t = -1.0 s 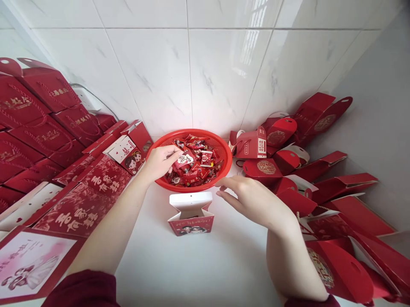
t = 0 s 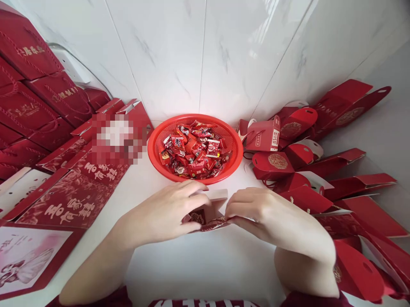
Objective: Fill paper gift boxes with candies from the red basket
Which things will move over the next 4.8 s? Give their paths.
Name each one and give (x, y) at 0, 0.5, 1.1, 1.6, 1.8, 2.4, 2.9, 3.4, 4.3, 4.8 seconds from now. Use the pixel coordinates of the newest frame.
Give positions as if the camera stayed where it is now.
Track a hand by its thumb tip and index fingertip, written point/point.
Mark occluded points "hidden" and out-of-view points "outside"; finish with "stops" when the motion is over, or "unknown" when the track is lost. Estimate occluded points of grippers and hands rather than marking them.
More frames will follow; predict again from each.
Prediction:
red candy packet with white label: (216, 224) (221, 236) (197, 220) (197, 220) (197, 220) (197, 220) hidden hidden hidden hidden
bright red candy packet with black lettering: hidden hidden hidden hidden hidden (226, 180) (205, 219) stops
left hand: (201, 222)/(208, 211) (206, 244)/(211, 213) (201, 233)/(212, 209) (198, 232)/(207, 210) (197, 231)/(206, 210) (197, 229)/(206, 206) (202, 233)/(209, 209) (201, 237)/(209, 210) (201, 234)/(208, 209) (199, 239)/(210, 210)
right hand: (229, 218)/(228, 224) (233, 231)/(236, 242) (238, 145)/(236, 131) (212, 140)/(213, 140) (211, 142)/(213, 141) (237, 180)/(234, 177) (222, 179)/(206, 181) (211, 149)/(214, 146) (207, 142)/(207, 145) (212, 156)/(207, 150)

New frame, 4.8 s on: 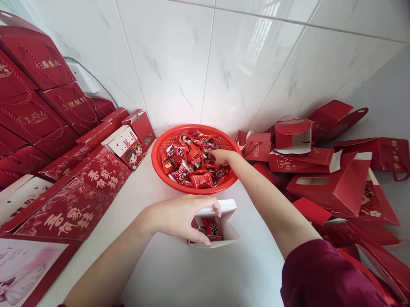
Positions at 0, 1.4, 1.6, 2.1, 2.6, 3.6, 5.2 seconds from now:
small red gift box with wedding couple print: (214, 224) (215, 225) (215, 225) (214, 224) (214, 225) (214, 234) (221, 230)
red and yellow wrapped candy: hidden hidden hidden hidden hidden (213, 180) (254, 258)
left hand: (209, 248)/(217, 219) (212, 247)/(217, 219) (211, 247)/(217, 220) (210, 246)/(216, 219) (210, 246)/(216, 219) (209, 187)/(208, 177) (218, 255)/(221, 227)
right hand: (213, 165)/(209, 159) (213, 167)/(210, 160) (210, 164)/(210, 160) (202, 163)/(209, 165) (207, 163)/(209, 166) (228, 182)/(221, 178) (250, 250)/(238, 244)

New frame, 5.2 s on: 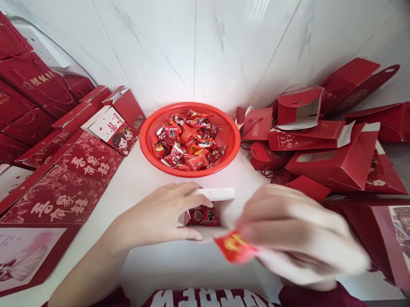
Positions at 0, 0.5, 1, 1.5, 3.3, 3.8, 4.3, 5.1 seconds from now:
small red gift box with wedding couple print: (208, 213) (203, 214) (200, 215) (195, 219) hidden (133, 110) stops
left hand: (204, 238)/(209, 210) (193, 214)/(204, 200) (187, 201)/(194, 194) (184, 215)/(195, 209) unknown
right hand: (232, 236)/(217, 233) (215, 225)/(206, 202) (222, 197)/(215, 198) (208, 204)/(200, 206) (187, 209)/(180, 194) (232, 173)/(224, 165) (342, 137)/(352, 136) (322, 137)/(345, 126)

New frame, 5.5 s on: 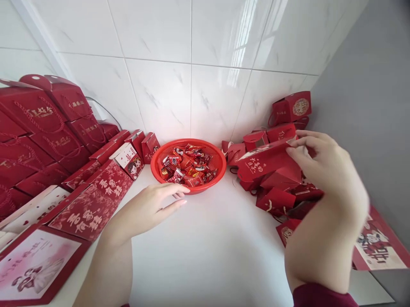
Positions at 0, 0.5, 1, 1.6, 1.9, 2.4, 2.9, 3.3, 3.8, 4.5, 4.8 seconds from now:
small red gift box with wedding couple print: (266, 162) (199, 220) (198, 219) (196, 220) (196, 224) (189, 223) (195, 218) (197, 222) (194, 218) (193, 222) (194, 222)
left hand: (184, 201)/(189, 195) (196, 204)/(196, 204) (195, 211)/(194, 214) (187, 204)/(174, 223) (187, 205)/(192, 204) (177, 197)/(182, 201) (189, 215)/(193, 200) (188, 228)/(197, 224) (182, 223)/(172, 226) (174, 215)/(181, 227) (172, 217)/(180, 227)
right hand: (289, 151)/(286, 152) (215, 211)/(211, 220) (211, 201)/(205, 198) (206, 209)/(195, 206) (206, 209)/(203, 214) (197, 202)/(191, 198) (203, 209)/(203, 214) (215, 218)/(200, 214) (215, 210)/(199, 208) (182, 160)/(182, 162) (167, 174)/(168, 170)

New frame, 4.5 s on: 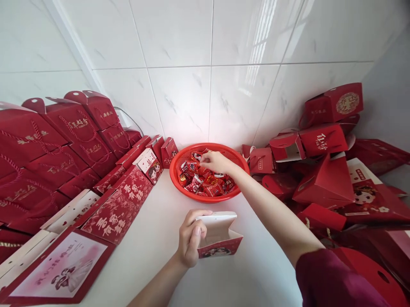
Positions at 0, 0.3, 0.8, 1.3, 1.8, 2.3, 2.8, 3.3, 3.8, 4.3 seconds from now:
small red gift box with wedding couple print: (217, 235) (217, 236) (218, 234) (218, 225) (226, 224) stops
dark red wrapped candy: hidden hidden hidden (251, 180) (257, 188) (225, 222) hidden hidden hidden hidden
left hand: (197, 228)/(204, 241) (195, 230)/(202, 241) (195, 231)/(203, 242) (200, 217)/(207, 229) (220, 227)/(231, 218) (222, 224)/(234, 215) (210, 192)/(210, 190) (218, 170)/(221, 166) (211, 160)/(211, 153) (220, 188)/(215, 191)
right hand: (202, 165)/(202, 167) (187, 178)/(187, 174) (202, 172)/(196, 169) (246, 185)/(244, 178) (257, 194)/(255, 181) (241, 198)/(234, 200) (236, 193)/(236, 189) stops

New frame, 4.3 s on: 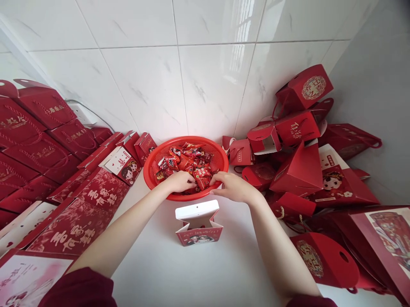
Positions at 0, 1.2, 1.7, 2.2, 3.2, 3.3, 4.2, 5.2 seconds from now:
left hand: (197, 186)/(192, 190) (185, 160)/(184, 159) (185, 157)/(183, 157) (186, 173)/(186, 169) (189, 166)/(196, 164) (190, 165)/(196, 166) (185, 187)/(188, 180) (188, 163)/(187, 161)

